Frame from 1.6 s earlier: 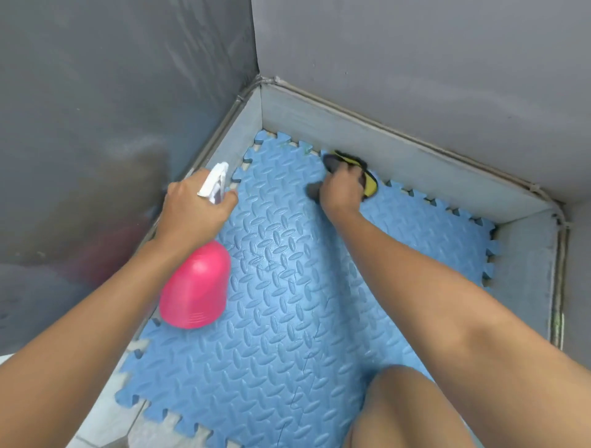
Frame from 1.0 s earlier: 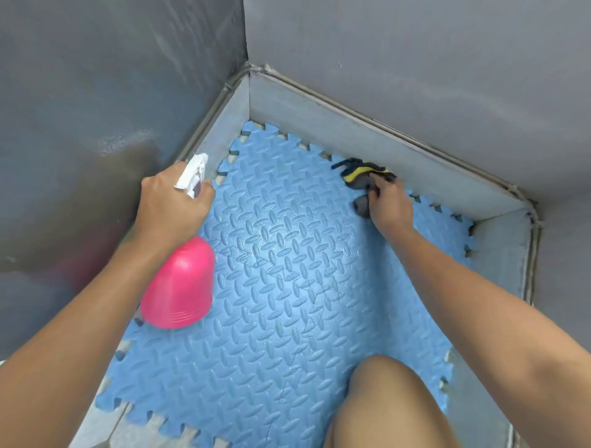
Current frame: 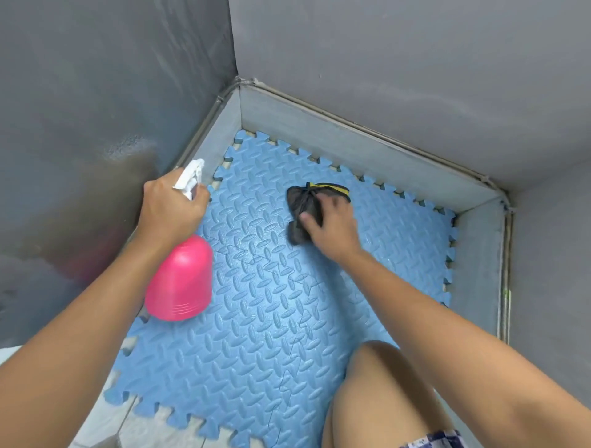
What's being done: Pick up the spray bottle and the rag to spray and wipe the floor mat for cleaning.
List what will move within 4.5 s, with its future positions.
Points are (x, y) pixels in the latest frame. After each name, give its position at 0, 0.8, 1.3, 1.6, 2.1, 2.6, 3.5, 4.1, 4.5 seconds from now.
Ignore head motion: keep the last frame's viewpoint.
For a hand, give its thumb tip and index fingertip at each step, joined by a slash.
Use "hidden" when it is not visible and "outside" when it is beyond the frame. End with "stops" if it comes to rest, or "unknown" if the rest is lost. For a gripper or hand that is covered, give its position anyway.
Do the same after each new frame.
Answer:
pink spray bottle: (181, 266) (179, 268) (179, 267) (177, 268) (103, 425) (83, 442) (69, 428) outside outside
dark gray and yellow rag: (312, 208) (381, 195) (241, 162) (372, 194) (255, 175) (248, 222) (235, 216) (162, 299) (149, 303)
left hand: (198, 183)/(190, 198) (198, 185)/(192, 195) (197, 185)/(195, 193) (212, 196)/(212, 192) (156, 313)/(152, 291) (139, 331)/(137, 325) outside/(215, 445) unknown
right hand: (306, 215)/(320, 198) (366, 216)/(380, 198) (247, 191)/(240, 169) (379, 220)/(378, 195) (248, 203)/(251, 183) (266, 233)/(250, 221) (241, 250)/(235, 224) (168, 331)/(152, 302) (172, 314)/(155, 318)

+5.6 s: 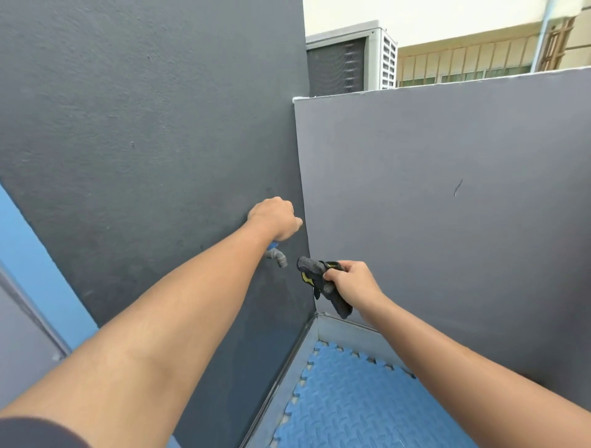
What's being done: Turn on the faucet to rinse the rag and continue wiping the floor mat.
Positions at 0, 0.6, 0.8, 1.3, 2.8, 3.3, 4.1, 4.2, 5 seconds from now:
dark gray and yellow rag: (324, 283) (324, 282) (323, 281) (324, 284) (335, 303) (359, 385) (480, 411) (437, 396) (490, 416)
left hand: (294, 218)/(282, 225) (304, 220)/(283, 227) (305, 221)/(284, 227) (304, 221)/(284, 227) (318, 226)/(308, 235) (297, 423)/(293, 431) (306, 440)/(300, 423) stops
right hand: (330, 277)/(323, 280) (329, 274)/(323, 279) (329, 273)/(323, 279) (330, 274)/(325, 279) (340, 295)/(335, 302) (365, 398)/(355, 391) (472, 429)/(479, 420) (426, 408)/(432, 401) (499, 441)/(500, 427)

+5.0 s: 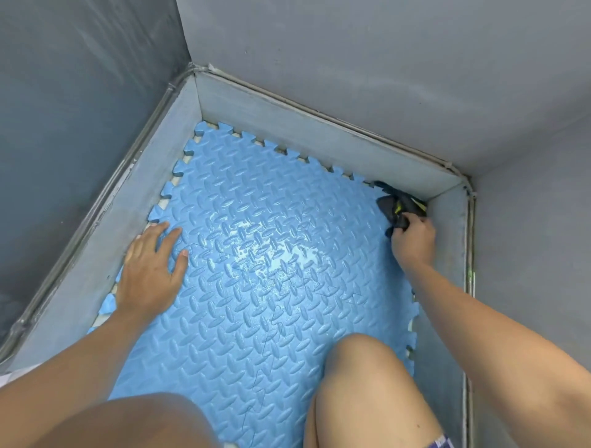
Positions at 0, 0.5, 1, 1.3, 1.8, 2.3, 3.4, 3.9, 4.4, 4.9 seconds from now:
dark gray and yellow rag: (401, 208) (277, 257) (389, 259) (276, 211) (348, 230) (289, 204) (262, 162) (314, 175) (349, 228) (165, 354)
left hand: (182, 251)/(174, 231) (183, 251)/(174, 232) (182, 251)/(174, 231) (184, 251)/(174, 231) (185, 253)/(175, 231) (182, 249)/(171, 229) (180, 249)/(170, 231) (181, 251)/(171, 231) (183, 251)/(172, 230) (108, 358)/(109, 331)
right hand: (401, 229)/(405, 216) (292, 284)/(280, 265) (376, 268)/(387, 258) (257, 232)/(268, 215) (355, 247)/(356, 232) (275, 214)/(284, 201) (250, 182)/(251, 173) (326, 194)/(321, 180) (342, 242)/(344, 227) (200, 377)/(186, 363)

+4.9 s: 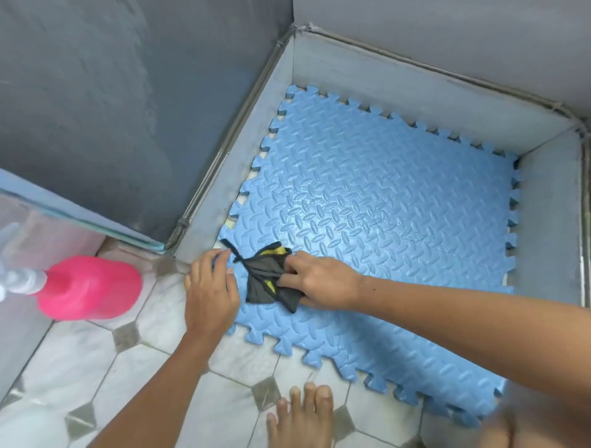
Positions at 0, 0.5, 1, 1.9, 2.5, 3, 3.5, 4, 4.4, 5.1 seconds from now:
dark gray and yellow rag: (271, 275) (315, 168) (346, 241) (464, 201) (409, 261) (445, 319) (491, 243) (347, 290) (482, 189) (368, 137)
left hand: (226, 274)/(224, 254) (222, 278)/(224, 254) (222, 277)/(222, 253) (286, 221)/(277, 197) stops
right hand: (300, 298)/(288, 285) (302, 189)/(306, 164) (371, 254)/(347, 239) (467, 224)/(463, 201) (428, 272)/(413, 256) (461, 334)/(440, 329) (494, 252)/(492, 233) (376, 296)/(357, 293) (477, 208)/(487, 191) (383, 156)/(375, 137)

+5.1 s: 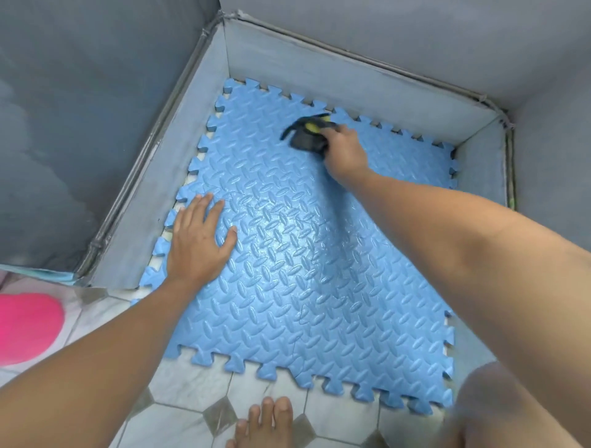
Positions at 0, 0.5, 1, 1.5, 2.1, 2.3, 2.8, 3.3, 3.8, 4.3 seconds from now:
dark gray and yellow rag: (312, 134) (396, 185) (173, 342) (380, 207) (222, 313) (329, 219) (386, 161) (213, 133) (441, 174) (251, 300)
left hand: (231, 227)/(218, 203) (226, 241)/(209, 219) (151, 314)/(141, 292) (152, 311)/(139, 289) (152, 313)/(140, 289) (162, 313)/(167, 278) (215, 227)/(205, 202) (215, 226)/(205, 203) (215, 226)/(204, 203) (199, 278)/(196, 265)
right hand: (328, 152)/(319, 133) (377, 184)/(376, 166) (236, 306)/(214, 298) (378, 189)/(381, 175) (266, 274)/(252, 267) (355, 193)/(341, 176) (390, 170)/(392, 158) (243, 150)/(232, 138) (439, 196)/(444, 180) (293, 263)/(271, 247)

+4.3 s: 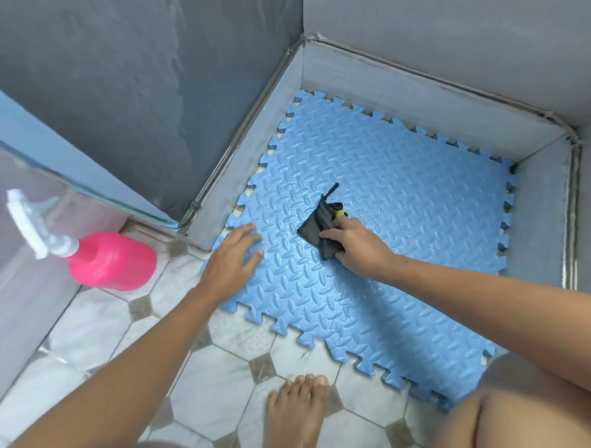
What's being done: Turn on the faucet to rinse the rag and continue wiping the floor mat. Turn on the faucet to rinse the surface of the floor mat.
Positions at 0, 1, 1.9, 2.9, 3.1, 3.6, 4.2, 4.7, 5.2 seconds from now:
dark gray and yellow rag: (324, 226) (52, 265) (69, 288) stops
blue foam floor mat: (365, 231) (365, 231) (375, 222) (313, 128) (308, 132) (287, 151) (300, 142) (301, 132) (296, 139)
left hand: (260, 248)/(257, 239) (110, 323)/(82, 345) (239, 221)/(200, 250) outside outside outside outside outside outside
right hand: (340, 250)/(322, 233) (125, 259)/(116, 230) (312, 194)/(300, 186) unknown

